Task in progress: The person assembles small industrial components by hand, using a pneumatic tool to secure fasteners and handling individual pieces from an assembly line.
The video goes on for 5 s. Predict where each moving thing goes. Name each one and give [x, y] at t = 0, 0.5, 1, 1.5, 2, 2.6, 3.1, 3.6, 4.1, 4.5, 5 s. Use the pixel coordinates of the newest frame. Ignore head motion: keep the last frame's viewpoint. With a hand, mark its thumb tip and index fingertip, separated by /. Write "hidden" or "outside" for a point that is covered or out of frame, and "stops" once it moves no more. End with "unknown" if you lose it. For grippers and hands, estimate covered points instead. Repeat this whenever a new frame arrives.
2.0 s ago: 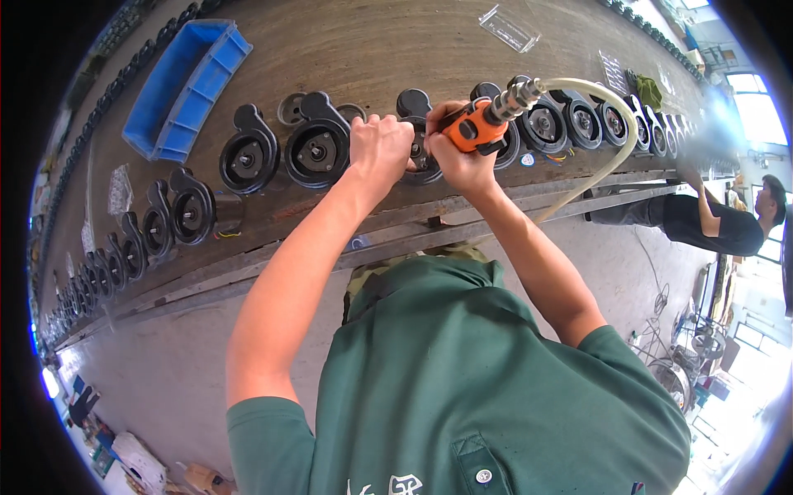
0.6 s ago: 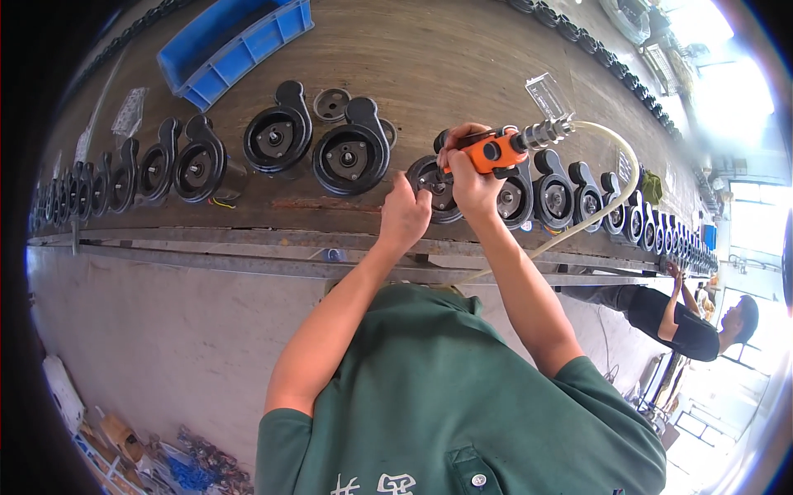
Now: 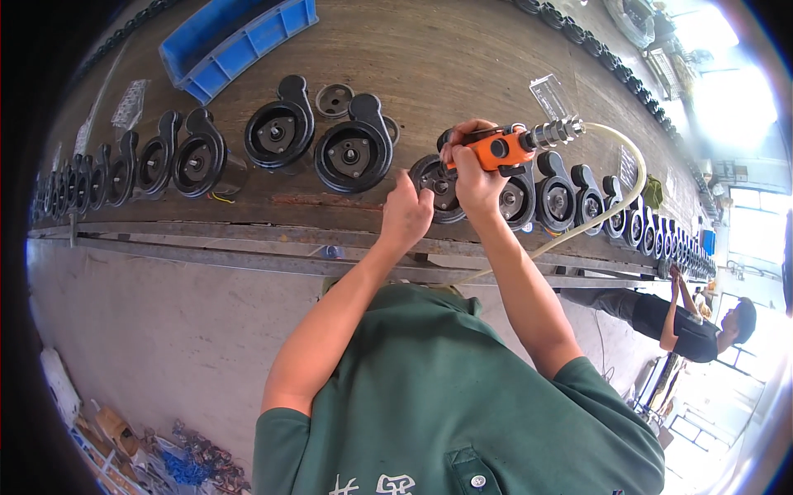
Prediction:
orange pneumatic screwdriver: [499, 148] [484, 153] [514, 165] [527, 152] [529, 162] [512, 152] [534, 160] [524, 189] [511, 202] [511, 203] [604, 256]
black round horn housing: [439, 188] [439, 189] [440, 187] [440, 187] [441, 188] [440, 187] [441, 186] [441, 186] [441, 188] [439, 189] [421, 176]
left hand: [425, 192]/[409, 180] [428, 191]/[411, 179] [419, 187]/[401, 168] [420, 189]/[405, 174] [421, 190]/[405, 175] [417, 187]/[406, 173] [420, 186]/[406, 173] [421, 186]/[404, 171] [422, 188]/[407, 173] [421, 188]/[411, 177] [403, 185]/[391, 180]
right hand: [455, 146]/[460, 129] [439, 151]/[443, 139] [462, 149]/[468, 127] [492, 144]/[498, 129] [492, 150]/[497, 136] [474, 148]/[477, 137] [493, 149]/[499, 135] [483, 181]/[488, 163] [469, 194]/[472, 180] [467, 191]/[473, 174] [579, 231]/[591, 215]

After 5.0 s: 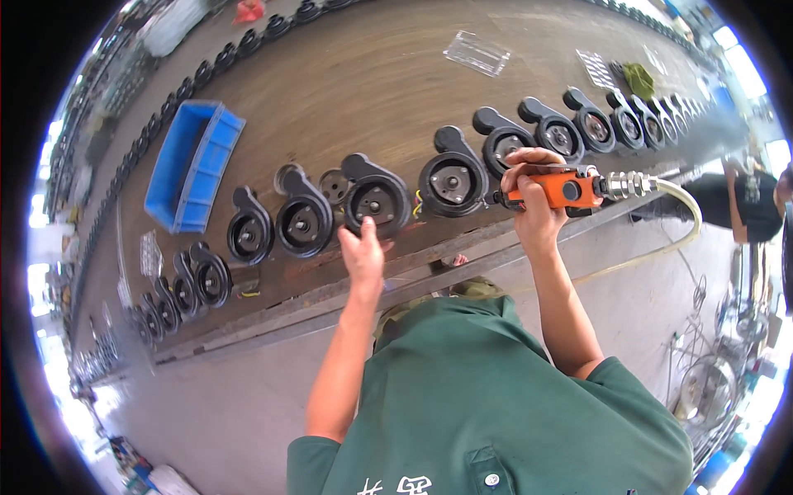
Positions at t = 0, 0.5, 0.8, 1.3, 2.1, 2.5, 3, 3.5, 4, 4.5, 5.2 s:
orange pneumatic screwdriver: [564, 189] [580, 187] [576, 179] [562, 168] [521, 156] [521, 128] [514, 125] [517, 125] [512, 123] [494, 131] [523, 157]
left hand: [368, 220]/[360, 219] [444, 193]/[428, 178] [444, 198]/[428, 174] [445, 202]/[435, 171] [443, 206]/[437, 177] [445, 204]/[436, 179] [446, 203]/[440, 178] [446, 200]/[435, 182] stops
right hand: [520, 178]/[522, 155] [544, 171]/[546, 157] [542, 164]/[543, 151] [527, 159]/[528, 144] [485, 151]/[486, 136] [485, 125]/[486, 112] [477, 126]/[478, 116] [478, 126]/[481, 114] [476, 126]/[478, 115] [463, 135]/[461, 125] [483, 158]/[484, 143]

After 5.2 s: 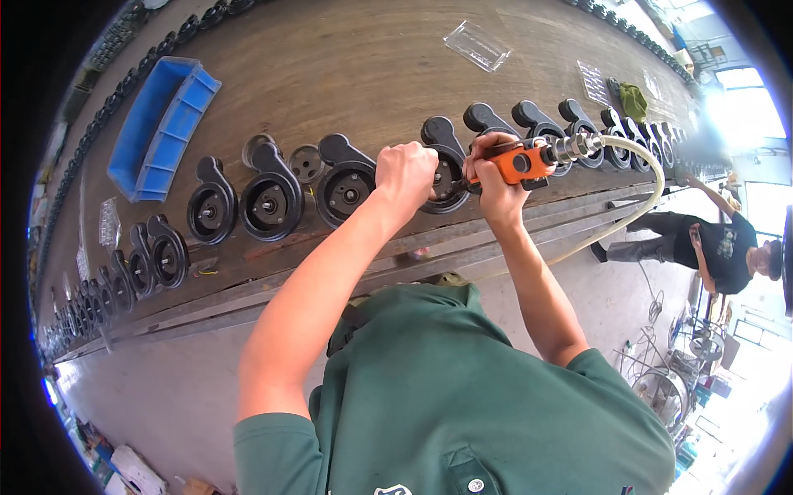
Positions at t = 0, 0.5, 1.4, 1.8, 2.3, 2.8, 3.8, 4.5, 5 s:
orange pneumatic screwdriver: [519, 163] [516, 165] [513, 171] [513, 170] [515, 171] [513, 172] [487, 133] [463, 133] [452, 135]
left hand: [428, 191]/[420, 170] [426, 190]/[421, 168] [428, 191]/[420, 171] [428, 191]/[419, 171] [427, 190]/[419, 171] [428, 190]/[419, 171] [424, 187]/[403, 183] [425, 183]/[414, 180] [426, 184]/[416, 184]
right hand: [476, 157]/[480, 142] [470, 163]/[475, 146] [470, 167]/[475, 150] [470, 167]/[474, 148] [472, 166]/[476, 149] [468, 169]/[473, 153] [443, 136]/[443, 116] [423, 144]/[420, 132] [415, 147]/[413, 139]

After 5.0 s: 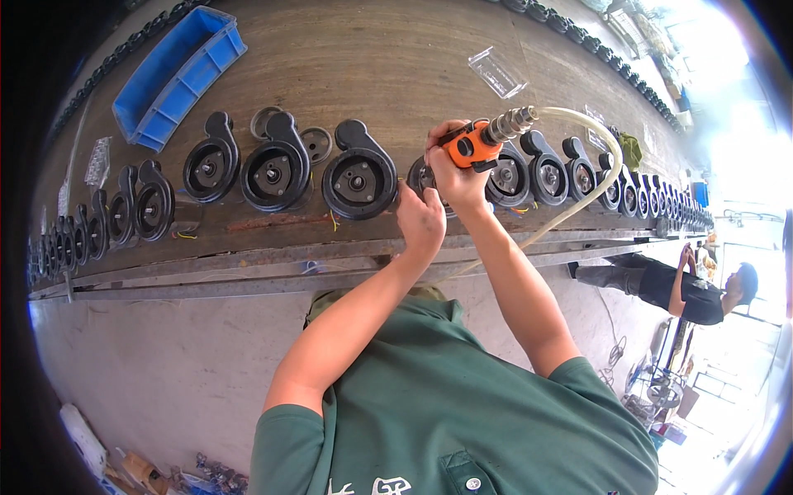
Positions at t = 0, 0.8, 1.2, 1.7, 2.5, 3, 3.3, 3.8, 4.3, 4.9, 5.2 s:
orange pneumatic screwdriver: [471, 145] [523, 142] [523, 145] [511, 148] [526, 188] [528, 193] [519, 195] [507, 195] [477, 195] [505, 211] [596, 212]
left hand: [427, 190]/[416, 188] [425, 175]/[421, 183] [424, 174]/[421, 177] [424, 174]/[419, 176] [422, 178]/[419, 177] [423, 178]/[420, 178] [424, 178]/[421, 177] [426, 178]/[423, 178] [424, 176]/[426, 173] [431, 205]/[404, 182] [494, 196]/[473, 178]
right hand: [434, 148]/[434, 141] [485, 136]/[489, 123] [486, 138]/[492, 126] [476, 142]/[480, 131] [488, 176]/[491, 160] [487, 180]/[493, 162] [476, 184]/[483, 167] [466, 186]/[469, 174] [449, 187]/[455, 170] [490, 220]/[493, 184] [569, 195]/[573, 178]

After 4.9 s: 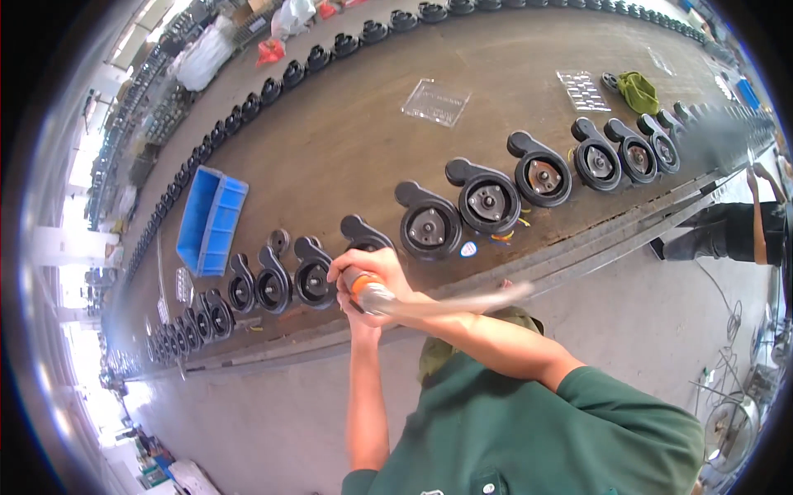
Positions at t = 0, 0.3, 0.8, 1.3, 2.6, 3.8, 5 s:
orange pneumatic screwdriver: [363, 288] [514, 230] [537, 225] [510, 199] [461, 160] [470, 174] [468, 199]
left hand: [374, 279]/[359, 264] [428, 249]/[407, 239] [434, 244]/[417, 224] [430, 247]/[420, 214] [442, 242]/[428, 220] [439, 240]/[428, 221] [441, 235]/[424, 215]
right hand: [344, 303]/[335, 275] [463, 229]/[462, 207] [491, 220]/[491, 200] [465, 204]/[464, 188] [427, 176]/[425, 165] [437, 193]/[433, 180] [436, 216]/[430, 204]

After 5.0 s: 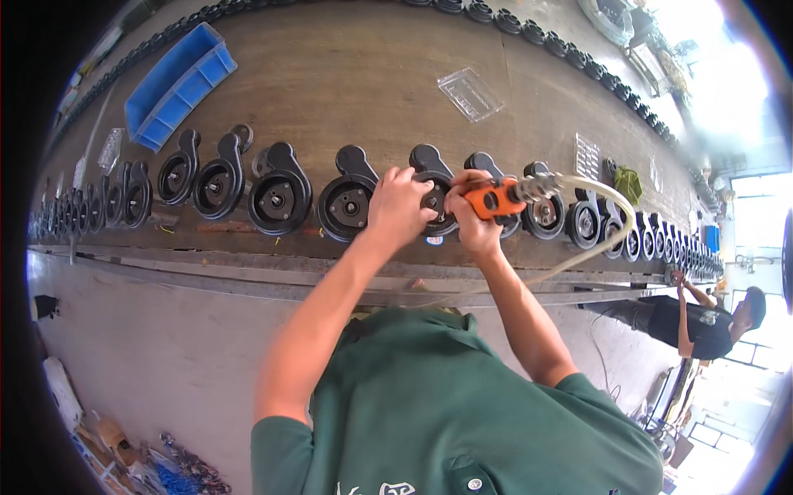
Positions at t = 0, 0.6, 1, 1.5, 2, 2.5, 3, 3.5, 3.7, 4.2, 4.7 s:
orange pneumatic screwdriver: [493, 198] [477, 158] [466, 165] [456, 158] [505, 154] [478, 155] [507, 172] [511, 196] [507, 193] [487, 198] [592, 277]
left hand: [431, 216]/[424, 189] [420, 214]/[412, 212] [418, 215]/[411, 215] [420, 210]/[412, 211] [418, 210]/[413, 207] [420, 216]/[411, 210] [421, 209]/[411, 203] [419, 211]/[410, 202] [420, 212]/[411, 204] [416, 211]/[411, 207] [475, 218]/[471, 198]
right hand: [452, 196]/[454, 182] [434, 167]/[435, 152] [426, 173]/[426, 158] [420, 173]/[421, 159] [464, 156]/[467, 141] [444, 159]/[447, 152] [462, 173]/[463, 155] [469, 193]/[471, 178] [465, 193]/[468, 178] [453, 200]/[457, 180] [566, 254]/[576, 240]

